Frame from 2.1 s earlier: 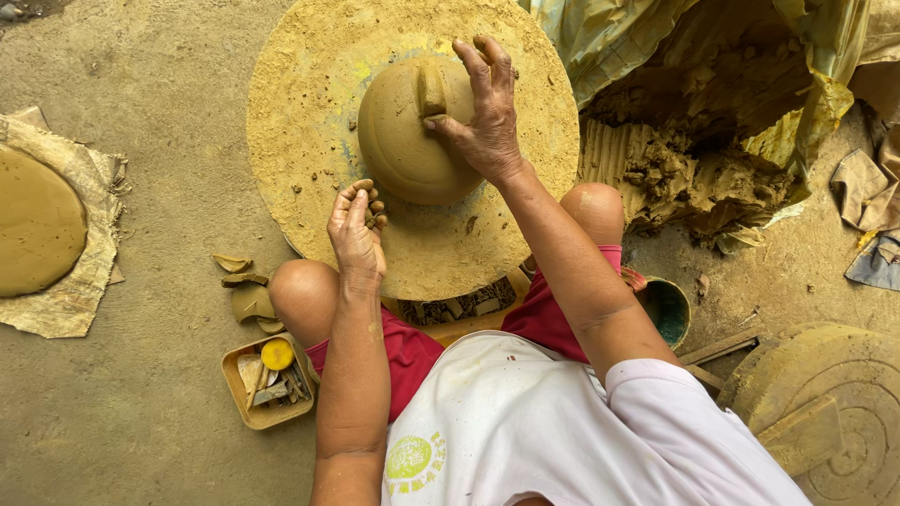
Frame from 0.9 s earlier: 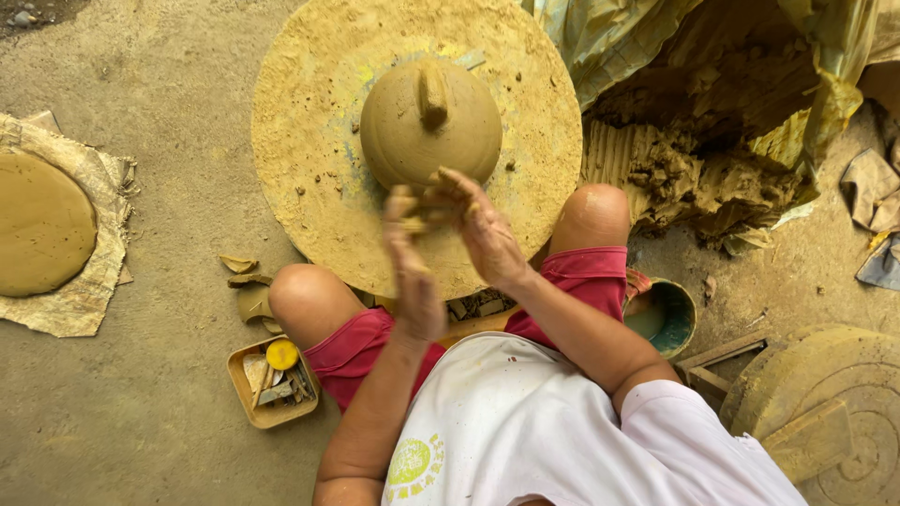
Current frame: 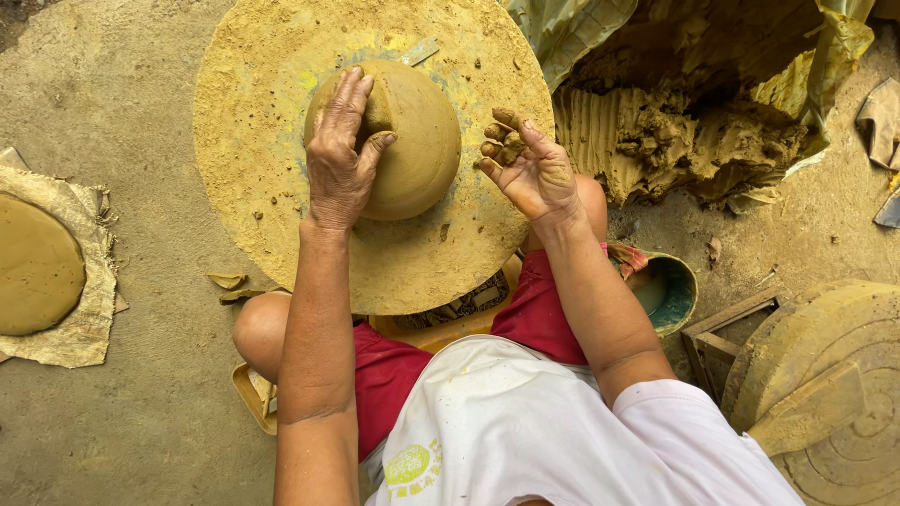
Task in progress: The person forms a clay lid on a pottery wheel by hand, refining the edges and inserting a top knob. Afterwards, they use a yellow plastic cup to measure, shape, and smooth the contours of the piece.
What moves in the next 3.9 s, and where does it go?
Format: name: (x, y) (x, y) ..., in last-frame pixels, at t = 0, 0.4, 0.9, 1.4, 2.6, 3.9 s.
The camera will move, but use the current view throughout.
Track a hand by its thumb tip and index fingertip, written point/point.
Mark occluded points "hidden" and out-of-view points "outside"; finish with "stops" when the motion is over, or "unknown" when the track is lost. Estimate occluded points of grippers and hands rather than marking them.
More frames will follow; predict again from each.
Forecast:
left hand: (399, 137)/(369, 79) (398, 134)/(368, 83) (390, 146)/(357, 75) (389, 138)/(354, 68) (419, 263)/(351, 250) (444, 304)/(448, 284)
right hand: (526, 124)/(498, 114) (525, 121)/(497, 111) (525, 122)/(497, 112) (521, 127)/(498, 115) (517, 139)/(520, 115) (402, 169)/(407, 145)

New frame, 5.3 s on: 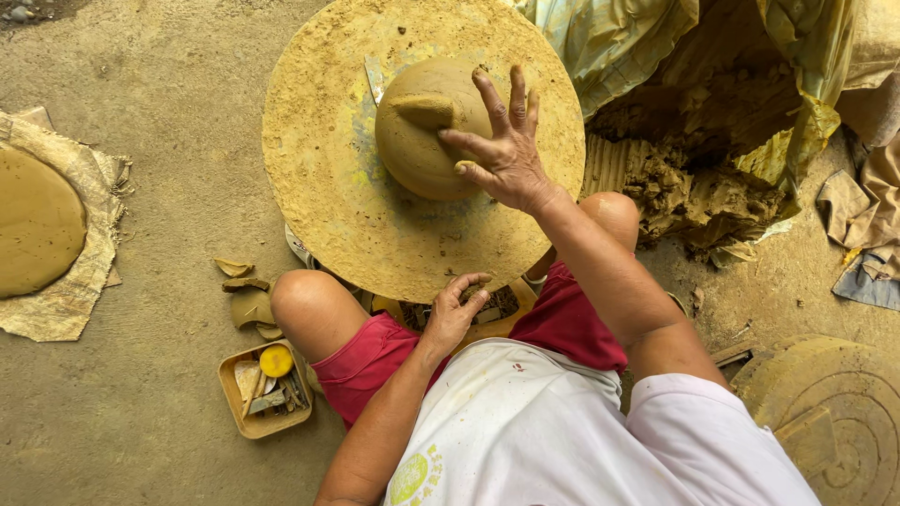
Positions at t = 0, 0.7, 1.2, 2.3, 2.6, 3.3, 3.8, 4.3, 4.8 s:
right hand: (459, 165)/(450, 142) (434, 168)/(461, 124) (411, 177)/(454, 124) (394, 190)/(399, 144) (401, 176)/(415, 125) (390, 190)/(406, 140) (433, 172)/(437, 120) (427, 220)/(413, 184) (456, 173)/(462, 134)

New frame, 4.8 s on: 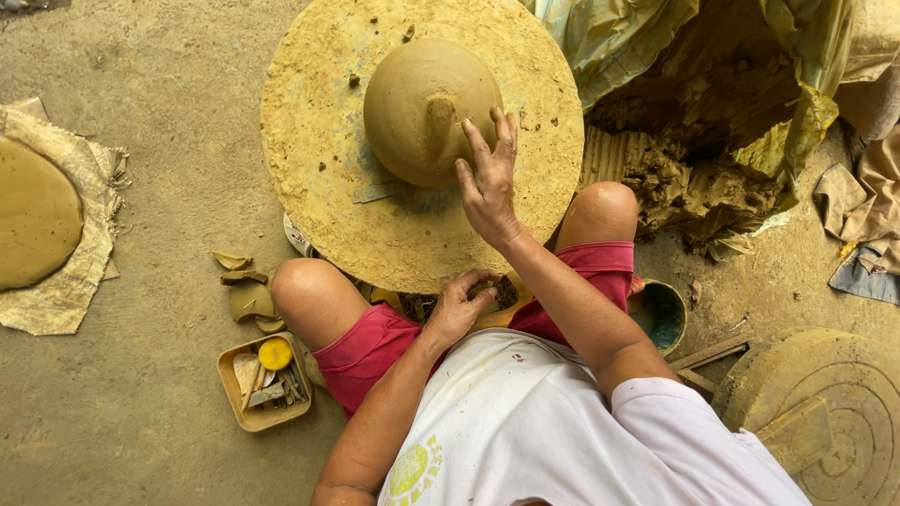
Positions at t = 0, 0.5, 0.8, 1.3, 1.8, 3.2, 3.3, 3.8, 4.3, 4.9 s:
left hand: (494, 294)/(498, 280) (495, 294)/(498, 280) (495, 294)/(497, 282) (481, 282)/(480, 270) (479, 283)/(482, 271) (476, 278)/(478, 268) (475, 277)/(478, 267) (483, 281)/(483, 264) (493, 287)/(495, 270) (494, 287)/(496, 274)
right hand: (458, 163)/(464, 124) (458, 141)/(460, 103) (457, 167)/(456, 132) (520, 82)/(516, 28) (463, 80)/(458, 34) (460, 172)/(460, 158) (444, 187)/(441, 156) (445, 177)/(447, 150) (429, 165)/(438, 141) (427, 165)/(428, 130)

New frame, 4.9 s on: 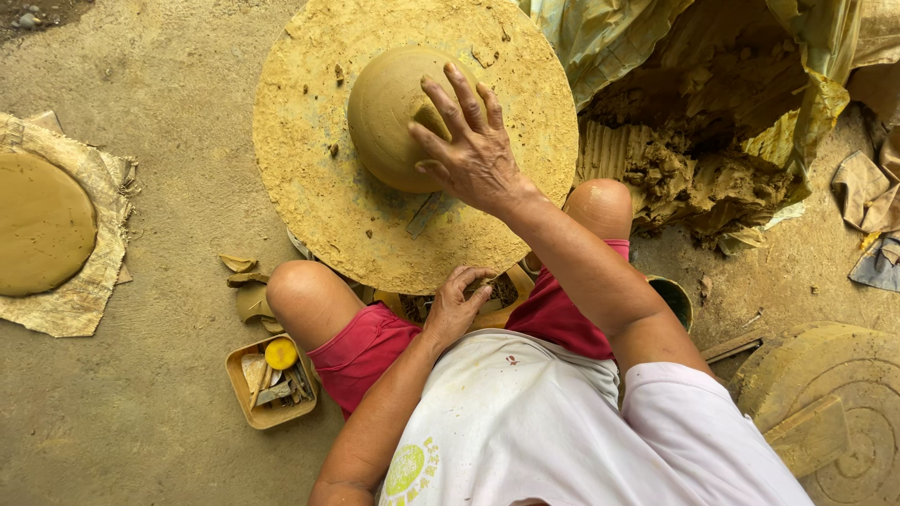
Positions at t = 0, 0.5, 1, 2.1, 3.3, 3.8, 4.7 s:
left hand: (491, 290)/(494, 276) (488, 282)/(488, 267) (474, 290)/(471, 275) (489, 296)/(490, 281) (491, 299)/(492, 282) stops
right hand: (418, 170)/(416, 135) (479, 146)/(466, 121) (469, 179)/(475, 142) (463, 168)/(497, 123) (488, 121)/(504, 97) (491, 86)/(512, 60) (477, 77)/(466, 67)

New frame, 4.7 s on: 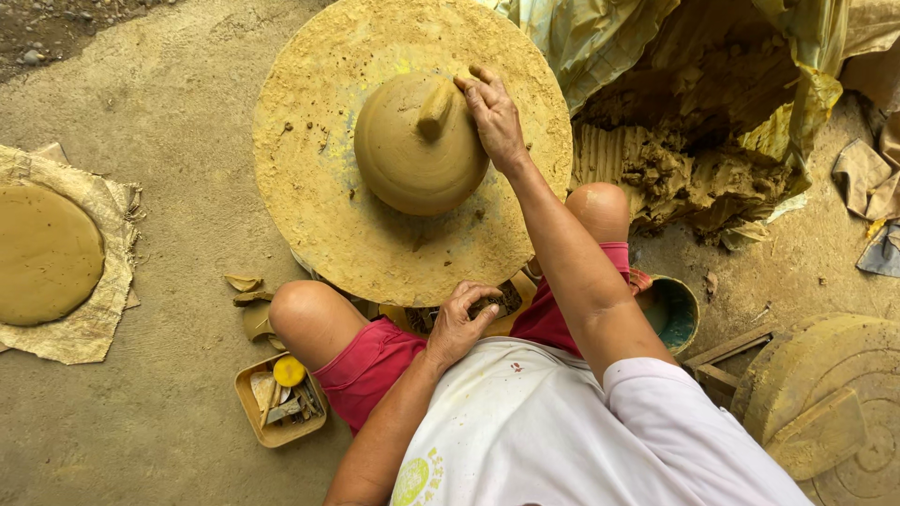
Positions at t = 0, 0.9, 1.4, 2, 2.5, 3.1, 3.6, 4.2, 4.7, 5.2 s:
left hand: (497, 311)/(497, 295) (496, 312)/(500, 297) (499, 273)/(477, 210) (415, 182)/(399, 132) (390, 106)/(344, 76) (382, 96)/(338, 67) (449, 127)/(446, 104) (445, 131)/(445, 106) (449, 142)/(409, 64) (438, 137)/(442, 97)
right hand: (468, 90)/(457, 81) (462, 154)/(458, 142) (526, 232)/(507, 218) (530, 217)/(511, 206) stops

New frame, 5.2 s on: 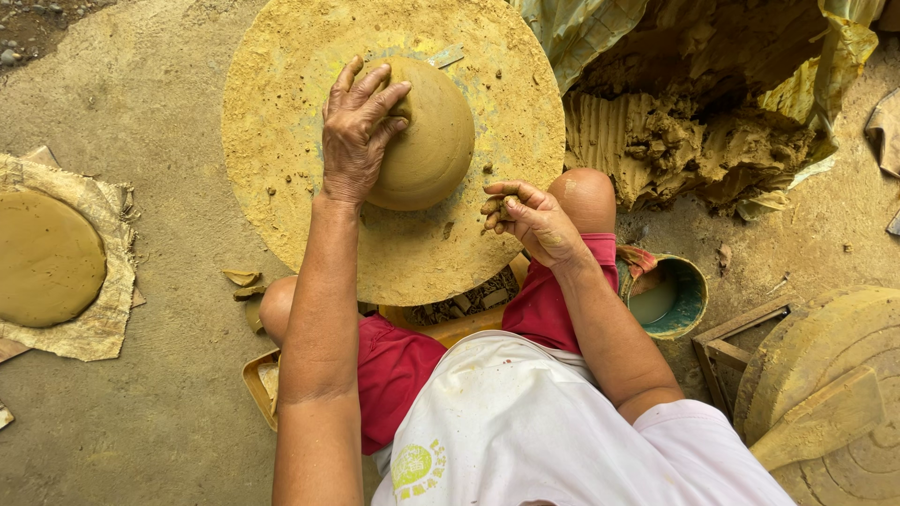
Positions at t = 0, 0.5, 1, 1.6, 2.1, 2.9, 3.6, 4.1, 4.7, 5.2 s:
left hand: (410, 124)/(407, 82) (332, 137)/(297, 100) (321, 142)/(293, 112) (426, 268)/(411, 238) (468, 319)/(469, 306) (431, 299)/(431, 285) (442, 304)/(424, 278) (442, 300)/(435, 280) (451, 299)/(432, 269) (447, 293)/(448, 282)
right hand: (509, 203)/(492, 190) (530, 84)/(514, 53) unknown

